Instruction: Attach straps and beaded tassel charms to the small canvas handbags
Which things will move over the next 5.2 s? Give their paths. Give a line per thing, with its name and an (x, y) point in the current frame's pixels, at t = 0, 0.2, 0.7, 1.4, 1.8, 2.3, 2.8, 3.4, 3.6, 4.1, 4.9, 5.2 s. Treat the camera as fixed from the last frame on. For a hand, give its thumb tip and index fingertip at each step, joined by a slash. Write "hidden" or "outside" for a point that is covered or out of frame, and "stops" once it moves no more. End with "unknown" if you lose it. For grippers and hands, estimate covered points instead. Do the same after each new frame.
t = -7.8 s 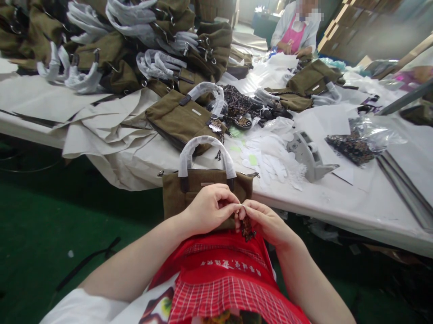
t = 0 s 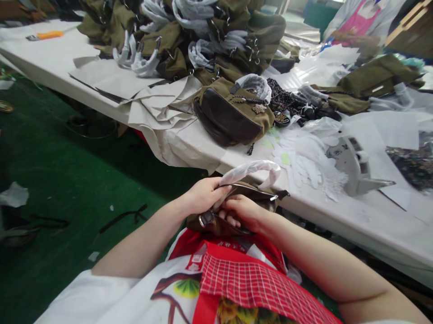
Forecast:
small light green sticker: (285, 158) (285, 158) (285, 158) (285, 158) (285, 158) (285, 158) (285, 158) (293, 157) (296, 156) (303, 150) hidden hidden
left hand: (231, 187)/(233, 191) (231, 187)/(231, 192) (229, 193)/(230, 190) (219, 189)/(227, 190) (219, 185)/(226, 186) (217, 182)/(225, 184) (222, 182)/(228, 183) (223, 182)/(229, 184) (223, 182)/(230, 182) (221, 182)/(229, 181) (235, 186)/(232, 189) (235, 186)/(233, 190)
right hand: (221, 207)/(218, 211) (221, 208)/(219, 216) (238, 194)/(239, 201) (228, 201)/(221, 195) (224, 202)/(220, 199) (225, 200)/(223, 202) (259, 191)/(259, 195) (291, 159)/(289, 161) (296, 154)/(292, 161) (302, 150)/(301, 156) (229, 196)/(224, 197) (231, 195)/(228, 196)

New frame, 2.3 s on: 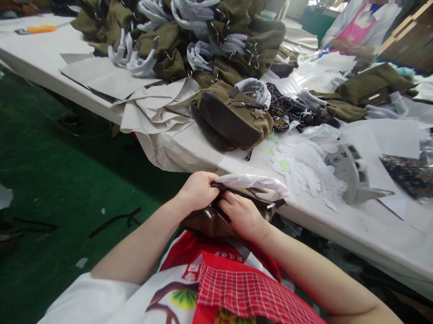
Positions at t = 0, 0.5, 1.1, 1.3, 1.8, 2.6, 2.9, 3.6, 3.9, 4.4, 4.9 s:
olive canvas handbag with wrapped handles: (227, 213) (227, 213) (231, 213) (230, 212) (229, 213) (226, 217) (228, 217) (224, 221) (222, 220) (217, 226) (232, 229)
small light green sticker: (285, 166) (285, 166) (293, 163) (296, 163) (304, 158) hidden hidden hidden hidden hidden hidden
left hand: (215, 191)/(223, 192) (219, 191)/(226, 191) (221, 190)/(227, 192) (220, 191)/(228, 190) (219, 191)/(227, 189) (233, 195)/(231, 198) (233, 195)/(231, 199) (237, 202)/(231, 205) (235, 201)/(234, 201) (226, 198)/(224, 190) (224, 218)/(235, 214)
right hand: (223, 209)/(221, 210) (259, 205)/(258, 208) (291, 166)/(289, 168) (296, 160)/(291, 167) (303, 158)/(301, 165) (227, 205)/(222, 205) (229, 204)/(225, 204) (230, 206)/(223, 207) (221, 218)/(218, 218) (218, 220)/(220, 232) (230, 213)/(225, 224)

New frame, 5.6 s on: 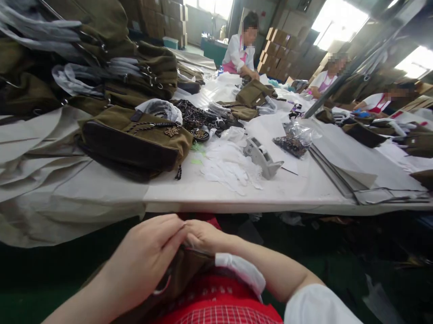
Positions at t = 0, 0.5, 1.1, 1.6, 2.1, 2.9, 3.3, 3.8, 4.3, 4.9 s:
olive canvas handbag with wrapped handles: (179, 274) (198, 240) (201, 241) (185, 250) (179, 258) (171, 264) (170, 259) (170, 254) (165, 262) (160, 248)
white hang tag with string: hidden (258, 192) (287, 192) (261, 185) hidden hidden hidden hidden hidden hidden
left hand: (186, 231)/(182, 245) (232, 210)/(231, 220) (232, 208)/(231, 218) (216, 213)/(218, 220) (202, 212)/(207, 222) (191, 218)/(197, 223) (185, 221)/(190, 220) (183, 219)/(183, 219) (176, 223)/(173, 223) (183, 182)/(178, 194)
right hand: (182, 236)/(174, 238) (256, 192)/(257, 189) (290, 192)/(287, 196) (261, 189)/(261, 188) (215, 212)/(216, 219) (203, 223)/(204, 234) (189, 224)/(194, 235) (188, 218)/(193, 229) (182, 225)/(181, 232) (186, 207)/(184, 217)

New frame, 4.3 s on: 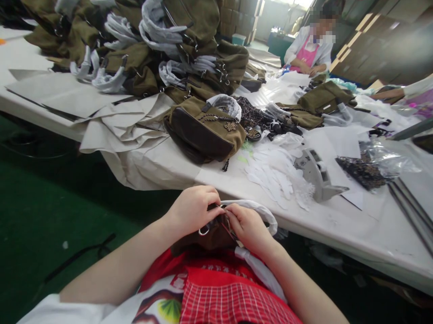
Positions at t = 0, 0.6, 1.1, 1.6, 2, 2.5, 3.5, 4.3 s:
olive canvas handbag with wrapped handles: (208, 238) (210, 224) (230, 206) (231, 205) (221, 212) (216, 219) (212, 232) (209, 228)
coiled black strap: hidden hidden hidden hidden (267, 132) (240, 174) (232, 183) (232, 183)
left hand: (223, 209)/(220, 208) (239, 176)/(231, 185) (260, 142)/(257, 136) (260, 130)/(255, 127) (273, 122)/(267, 128) (239, 173)/(238, 166) (219, 196)/(222, 193) (222, 201)/(218, 203)
right hand: (226, 212)/(223, 218) (236, 199)/(230, 206) (252, 201)/(241, 208) (255, 200)/(243, 208) (252, 202)/(242, 209) (239, 201)/(234, 208) (228, 205)/(225, 212) (232, 206)/(235, 205)

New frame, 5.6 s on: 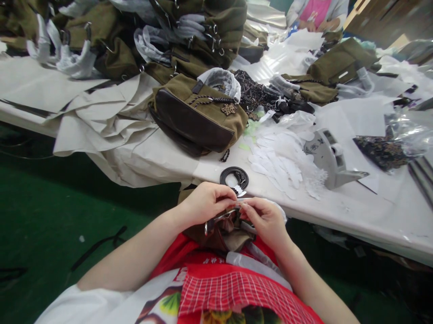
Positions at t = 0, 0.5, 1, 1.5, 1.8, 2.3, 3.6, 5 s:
olive canvas handbag with wrapped handles: (218, 230) (219, 232) (220, 231) (220, 234) (219, 235) (218, 233) (205, 220) (216, 214)
white hang tag with string: (239, 203) (241, 204) (241, 204) (241, 203) (241, 203) (239, 203) (223, 209) hidden
left hand: (234, 203)/(237, 205) (236, 203)/(240, 204) (236, 202)/(235, 206) (239, 204)/(240, 206) (240, 209)/(248, 204) (239, 205)/(245, 203) (214, 247)/(206, 248) (189, 174)/(189, 178)
right hand: (242, 205)/(236, 206) (242, 208)/(236, 210) (242, 210)/(236, 212) (240, 209)/(234, 210) (237, 215)/(235, 221) (237, 211)/(238, 222) (221, 218)/(219, 215) (272, 184)/(268, 190)

